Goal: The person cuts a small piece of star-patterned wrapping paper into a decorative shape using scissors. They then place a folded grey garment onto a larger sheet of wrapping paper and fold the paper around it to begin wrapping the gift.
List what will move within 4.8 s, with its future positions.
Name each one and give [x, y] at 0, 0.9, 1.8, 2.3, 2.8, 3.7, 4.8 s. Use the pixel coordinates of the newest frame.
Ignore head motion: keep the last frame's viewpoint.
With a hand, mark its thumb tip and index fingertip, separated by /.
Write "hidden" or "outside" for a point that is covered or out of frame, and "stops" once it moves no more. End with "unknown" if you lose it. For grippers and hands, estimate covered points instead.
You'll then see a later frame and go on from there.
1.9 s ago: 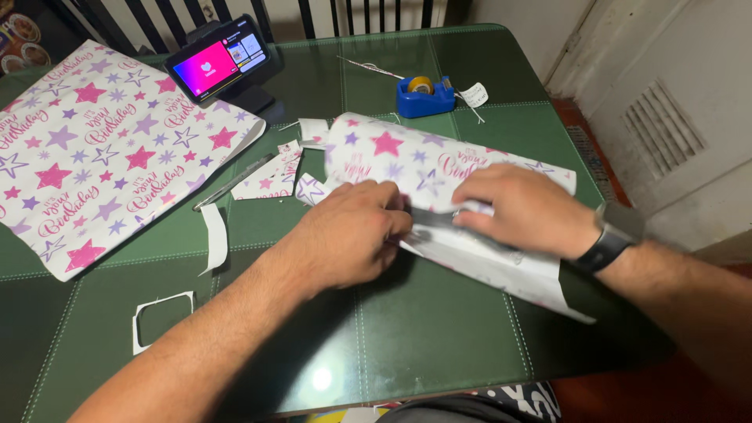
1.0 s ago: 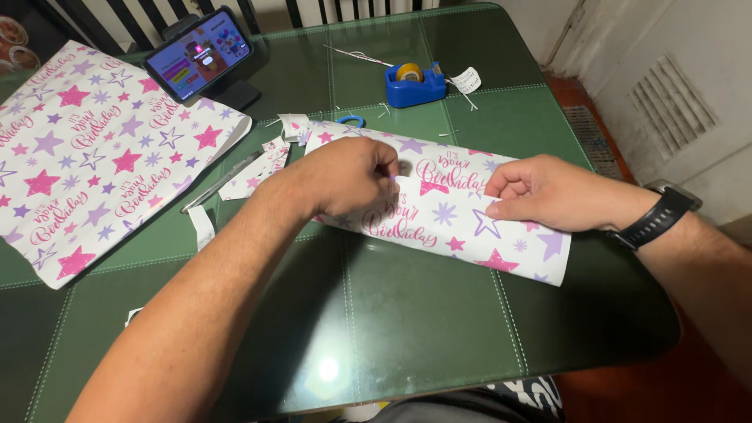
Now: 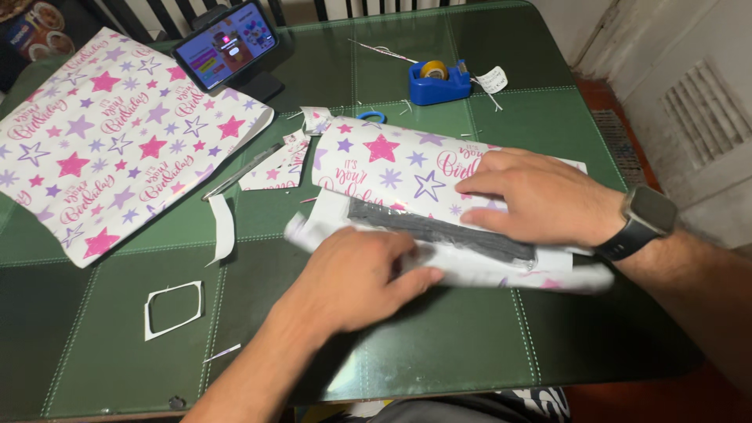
small sheet of star-patterned birthday wrapping paper: [447, 202] [435, 212] [440, 212] [436, 186] [430, 189] [409, 210] [426, 178]
folded grey garment in clear plastic bag: [441, 231] [441, 206] [380, 143] [156, 191] [155, 214] stops
left hand: [429, 275]/[410, 258] [375, 169]/[325, 133] [307, 129]/[296, 122] [79, 196]/[33, 198] [411, 241]/[412, 226] [396, 256]/[388, 222] [400, 212]/[402, 179]
right hand: [468, 223]/[455, 188] [475, 198]/[461, 168] [496, 161]/[469, 128] [467, 195]/[446, 170] [455, 218]/[447, 188] [454, 220]/[442, 182] [456, 217]/[457, 173]

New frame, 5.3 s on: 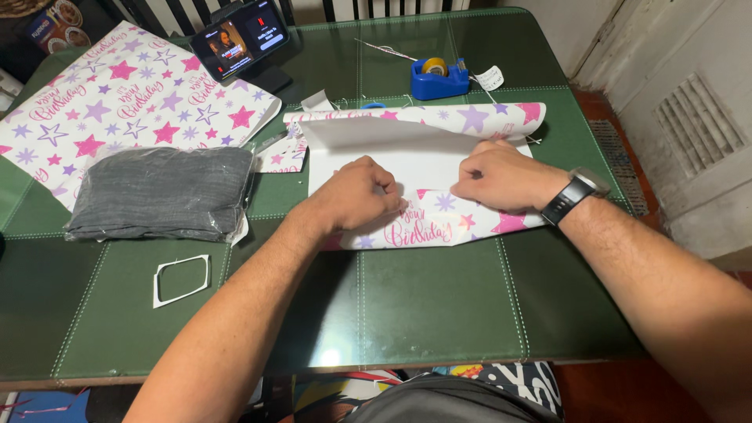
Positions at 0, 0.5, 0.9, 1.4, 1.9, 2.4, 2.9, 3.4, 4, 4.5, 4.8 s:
small sheet of star-patterned birthday wrapping paper: [423, 179] [432, 208] [429, 217] [434, 211] [418, 210] [410, 210] stops
left hand: [406, 206]/[393, 201] [409, 230]/[395, 199] [409, 224]/[398, 205] [395, 236]/[387, 224] [393, 282]/[382, 274] [375, 260]/[364, 254] [374, 252]/[363, 247] [438, 337]/[426, 268] [363, 339]/[345, 265] [370, 284]/[361, 262] [364, 266]/[356, 229]
right hand: [454, 191]/[469, 194] [449, 245]/[438, 198] [444, 266]/[429, 205] [481, 216]/[460, 189] [486, 261]/[492, 257] [471, 244]/[499, 231] [445, 295]/[434, 244] [440, 299]/[436, 238] [537, 276]/[539, 221] [436, 232]/[424, 187] [434, 211]/[425, 182]

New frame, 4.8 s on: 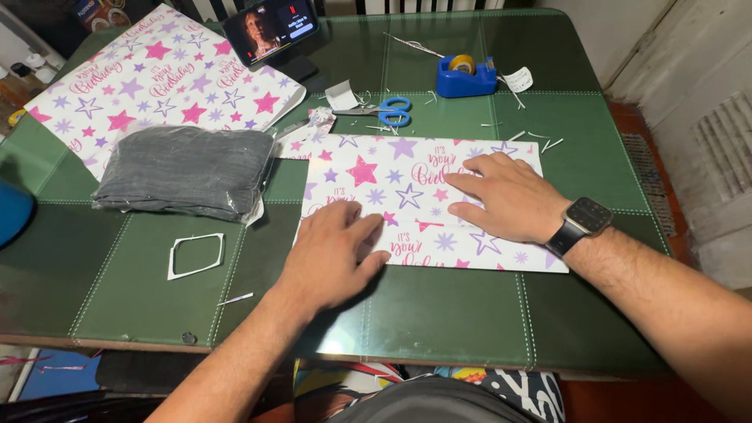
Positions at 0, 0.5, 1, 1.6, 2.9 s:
small sheet of star-patterned birthday wrapping paper: [429, 203] [427, 200] [440, 199] [438, 201] [443, 195]
left hand: [383, 257]/[377, 220] [405, 205]/[395, 180] [384, 262]/[350, 209] [327, 253]/[336, 234] [323, 207]/[332, 192]
right hand: [457, 209]/[450, 179] [415, 192]/[416, 153] [429, 201]/[423, 159] [434, 200]/[422, 159] [550, 208]/[564, 179]

